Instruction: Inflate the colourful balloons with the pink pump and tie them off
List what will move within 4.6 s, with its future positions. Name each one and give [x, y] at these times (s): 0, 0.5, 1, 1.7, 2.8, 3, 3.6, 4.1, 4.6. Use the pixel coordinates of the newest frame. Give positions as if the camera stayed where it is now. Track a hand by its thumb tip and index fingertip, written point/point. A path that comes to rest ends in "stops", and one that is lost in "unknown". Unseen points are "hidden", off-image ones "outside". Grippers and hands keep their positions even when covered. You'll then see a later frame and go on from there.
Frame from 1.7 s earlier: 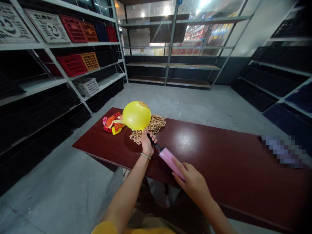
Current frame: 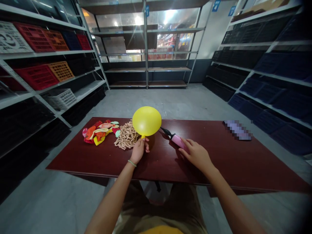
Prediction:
yellow balloon: [147, 121] [144, 121] [124, 115] [119, 122] [165, 138] [161, 138] [164, 136] [153, 125] [138, 120]
pink hand pump: [178, 141] [176, 140] [179, 144] [179, 144] [179, 144] [179, 144] [179, 144] [197, 124] [173, 139]
short beige string: hidden hidden hidden [141, 131] [144, 136] [144, 140] [150, 141] [149, 145] [145, 141]
left hand: [145, 138]/[148, 141] [144, 138]/[147, 141] [121, 131]/[125, 136] [121, 137]/[123, 142] [148, 150]/[148, 150] [145, 148]/[148, 144] [149, 144]/[151, 151] [147, 141]/[150, 147] [141, 139]/[144, 142]
right hand: [181, 148]/[181, 138] [178, 145]/[178, 135] [148, 136]/[144, 133] [142, 130]/[142, 131] [146, 133]/[147, 135] [149, 138]/[147, 138] [157, 140]/[154, 139] [198, 128]/[200, 121] [176, 144]/[176, 133]

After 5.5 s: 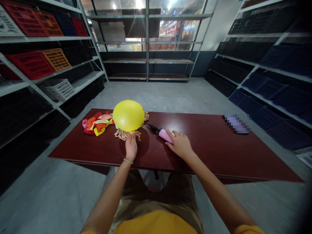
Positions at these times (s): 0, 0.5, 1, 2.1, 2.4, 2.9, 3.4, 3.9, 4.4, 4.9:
yellow balloon: [129, 116] [135, 112] hidden [129, 127] [129, 144] [127, 143] [128, 142] [127, 144] [141, 151] [139, 146]
pink hand pump: [165, 135] [170, 145] stops
short beige string: [137, 135] [139, 134] [141, 136] [139, 130] [143, 133] [134, 129] [131, 124] [129, 123] [127, 125] [124, 128]
right hand: [167, 142]/[167, 129] [143, 141]/[141, 134] [142, 143]/[142, 142] [151, 120]/[151, 123] [146, 122]/[148, 124] [142, 122]/[141, 124] [138, 119]/[138, 121] [134, 115]/[134, 116] [126, 116]/[124, 118] [126, 123]/[125, 117]

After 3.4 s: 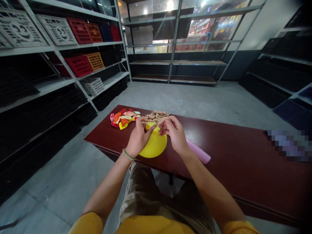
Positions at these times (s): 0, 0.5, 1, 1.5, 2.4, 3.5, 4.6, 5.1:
yellow balloon: [153, 140] [152, 142] [166, 152] [163, 146] [167, 153] [169, 153] [170, 152] [170, 151]
short beige string: [158, 124] [156, 122] [155, 124] [151, 126] [155, 132] stops
left hand: [153, 128]/[148, 121] [153, 129]/[151, 132] [159, 133]/[156, 135] [152, 127]/[151, 132] [157, 136]/[156, 138] [153, 128]/[152, 134] [157, 134]/[158, 139] [160, 136]/[159, 137]
right hand: [166, 120]/[165, 121] [163, 116]/[162, 117] [156, 115]/[153, 117] [154, 122]/[153, 116] [161, 127]/[156, 128] [159, 134]/[158, 135] [161, 136]/[159, 137] [163, 134]/[162, 138]

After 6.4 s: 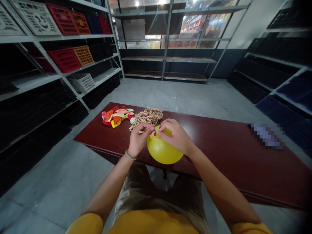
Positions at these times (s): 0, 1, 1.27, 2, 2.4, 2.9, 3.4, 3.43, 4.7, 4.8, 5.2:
yellow balloon: [165, 145] [165, 139] [166, 135] [165, 115] [172, 110] [180, 104] [174, 101] [174, 101] hidden hidden hidden
red balloon: hidden hidden hidden hidden hidden hidden hidden hidden [132, 115] [136, 119] [155, 127]
short beige string: [155, 131] [149, 132] [149, 133] [153, 129] [155, 126] [166, 112] [172, 112] [172, 112] hidden hidden hidden
left hand: [154, 128]/[153, 127] [149, 120]/[149, 123] [145, 118]/[148, 122] unknown
right hand: [159, 132]/[161, 133] [160, 144]/[156, 145] [157, 147]/[153, 147] [166, 133]/[171, 119] [182, 120]/[192, 111] [184, 104]/[193, 105] unknown

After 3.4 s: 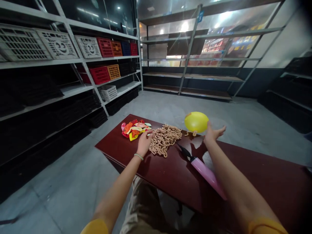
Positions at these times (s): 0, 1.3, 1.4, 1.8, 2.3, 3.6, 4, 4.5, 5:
pink hand pump: [203, 170] [203, 170] [203, 170] [203, 170] [202, 172] [182, 178] [180, 180] [187, 187] [180, 172]
red balloon: hidden [153, 133] [157, 138] [176, 150] [166, 142] [145, 133] [140, 134] [145, 130] [154, 135]
left hand: [152, 135]/[153, 132] [152, 141]/[154, 139] [159, 143]/[160, 141] [179, 152]/[179, 153] [166, 140]/[167, 139] [153, 136]/[154, 139] [147, 137]/[149, 141] [152, 135]/[153, 139] [161, 139]/[162, 144]
right hand: [207, 122]/[224, 124] [153, 133]/[154, 134] [157, 137]/[159, 138] [189, 151]/[187, 147] [199, 179]/[200, 161] [188, 194]/[187, 171] [186, 195]/[184, 174] [194, 202]/[192, 179] [185, 186]/[185, 166]

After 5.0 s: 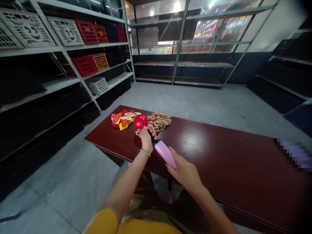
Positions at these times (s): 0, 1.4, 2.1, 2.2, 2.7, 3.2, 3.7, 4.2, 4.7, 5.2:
pink hand pump: [163, 151] [165, 150] [172, 156] [168, 152] [177, 161] [166, 154] [169, 154] [173, 159] [167, 154] [169, 156]
red balloon: [140, 122] [137, 114] [135, 114] [143, 114] [131, 111] [136, 116] [128, 113] [129, 113] [140, 115] [139, 117]
left hand: [148, 125]/[149, 129] [145, 122]/[147, 126] [146, 122]/[148, 126] [151, 125]/[152, 129] [141, 119]/[143, 122] [146, 124]/[148, 128] [142, 122]/[144, 126] [144, 121]/[145, 125] [150, 127]/[153, 131] [148, 128]/[151, 132]
right hand: [171, 164]/[171, 147] [172, 162]/[172, 146] [178, 167]/[179, 151] [175, 165]/[176, 149] [185, 174]/[185, 157] [174, 167]/[175, 150] [176, 165]/[176, 148] [181, 172]/[181, 154] [174, 166]/[175, 150] [176, 168]/[177, 152]

